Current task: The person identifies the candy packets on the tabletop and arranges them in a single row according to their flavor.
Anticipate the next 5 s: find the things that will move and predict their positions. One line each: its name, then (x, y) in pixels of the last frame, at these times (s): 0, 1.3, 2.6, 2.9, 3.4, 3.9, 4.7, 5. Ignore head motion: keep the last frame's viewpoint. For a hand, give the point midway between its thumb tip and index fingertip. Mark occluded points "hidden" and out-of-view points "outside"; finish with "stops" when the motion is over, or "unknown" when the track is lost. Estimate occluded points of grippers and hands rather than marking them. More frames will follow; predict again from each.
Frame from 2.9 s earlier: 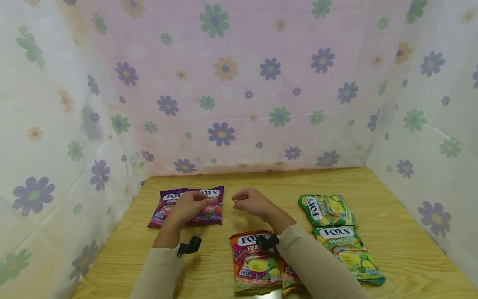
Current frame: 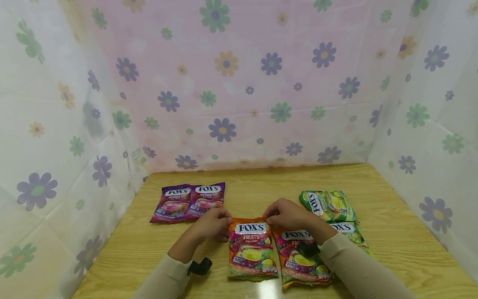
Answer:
orange Fox's Fruits candy packet: (252, 248) (252, 242) (249, 224) (249, 214) (250, 199) (247, 186) (245, 183) (244, 184)
left hand: (228, 220) (232, 227) (231, 213) (229, 204) (224, 194) (224, 183) (219, 183) (217, 183)
right hand: (260, 220) (258, 217) (261, 222) (263, 213) (260, 194) (258, 182) stops

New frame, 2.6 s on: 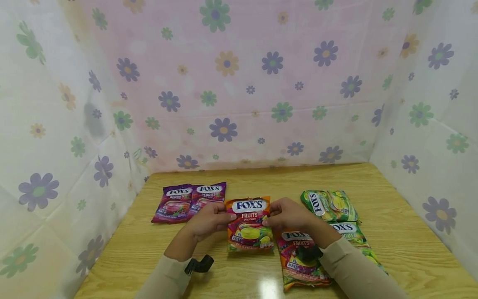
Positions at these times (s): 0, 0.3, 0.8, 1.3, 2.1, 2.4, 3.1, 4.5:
orange Fox's Fruits candy packet: (249, 224) (250, 214) (251, 199) (248, 186) (245, 183) (245, 184) (243, 191) (243, 198)
left hand: (232, 213) (230, 204) (225, 194) (225, 183) (220, 183) (218, 183) (217, 187) (218, 187)
right hand: (262, 222) (264, 213) (261, 194) (259, 182) (258, 181) (258, 181) (255, 187) (253, 192)

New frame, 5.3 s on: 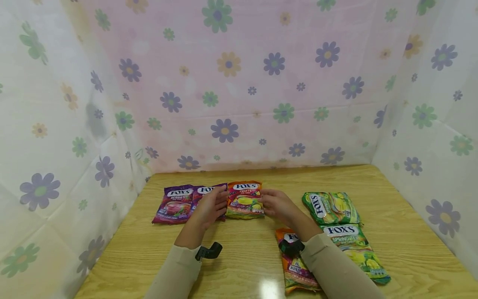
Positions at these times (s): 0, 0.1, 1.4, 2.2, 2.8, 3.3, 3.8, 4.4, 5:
left hand: (222, 188) (222, 188) (227, 189) (238, 197) (245, 204) (255, 216) (265, 225) (270, 231) (264, 229)
right hand: (254, 194) (254, 194) (255, 190) (266, 188) (279, 197) (291, 206) (296, 226) (295, 232) (289, 231)

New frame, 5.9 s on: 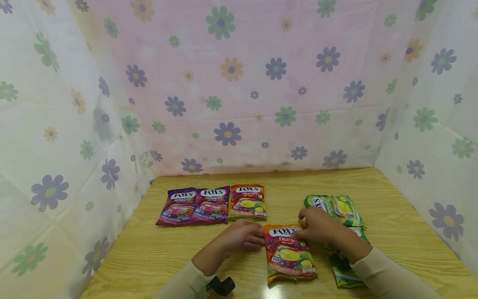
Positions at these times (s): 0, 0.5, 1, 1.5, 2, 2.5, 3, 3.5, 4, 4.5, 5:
orange Fox's Fruits candy packet: (288, 253) (287, 252) (287, 251) (285, 246) (285, 243) (283, 238) (283, 227) (284, 213) (284, 202) (283, 192) (282, 191)
left hand: (258, 228) (257, 229) (256, 228) (256, 227) (255, 225) (254, 219) (255, 210) (256, 202) (257, 192) (257, 184) (256, 184)
right hand: (289, 228) (289, 229) (290, 228) (292, 226) (292, 224) (292, 219) (293, 209) (295, 197) (295, 188) (297, 181) (294, 184)

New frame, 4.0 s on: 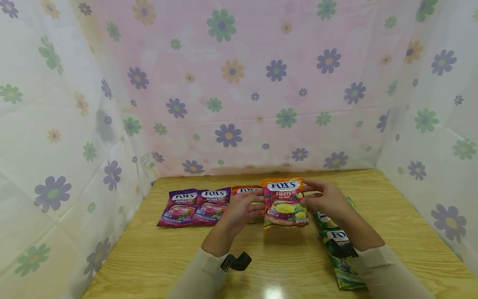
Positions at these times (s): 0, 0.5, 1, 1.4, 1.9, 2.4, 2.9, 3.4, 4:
orange Fox's Fruits candy packet: (285, 203) (284, 194) (283, 192) (282, 194) (281, 197) (280, 200) stops
left hand: (257, 193) (258, 185) (256, 186) (256, 186) (253, 184) (254, 186) stops
right hand: (296, 189) (297, 182) (295, 185) (293, 187) (290, 190) (290, 192) (289, 194) stops

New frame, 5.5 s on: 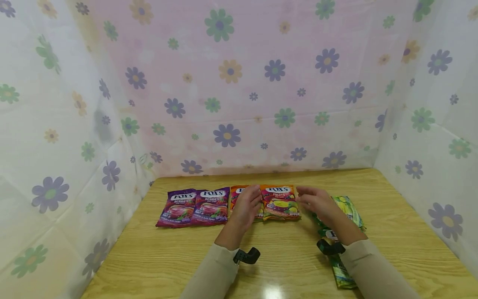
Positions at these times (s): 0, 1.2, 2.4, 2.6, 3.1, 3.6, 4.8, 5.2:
green Fox's Spring Tea candy packet: (344, 209) (344, 209) (344, 209) (332, 211) (331, 211) (330, 211) (333, 206) (333, 204)
left hand: (253, 186) (285, 201) (305, 208) (307, 208) (308, 209) (305, 209) (307, 208) (304, 205)
right hand: (292, 192) (330, 176) (342, 190) (342, 190) (341, 190) (340, 189) (342, 184) (341, 181)

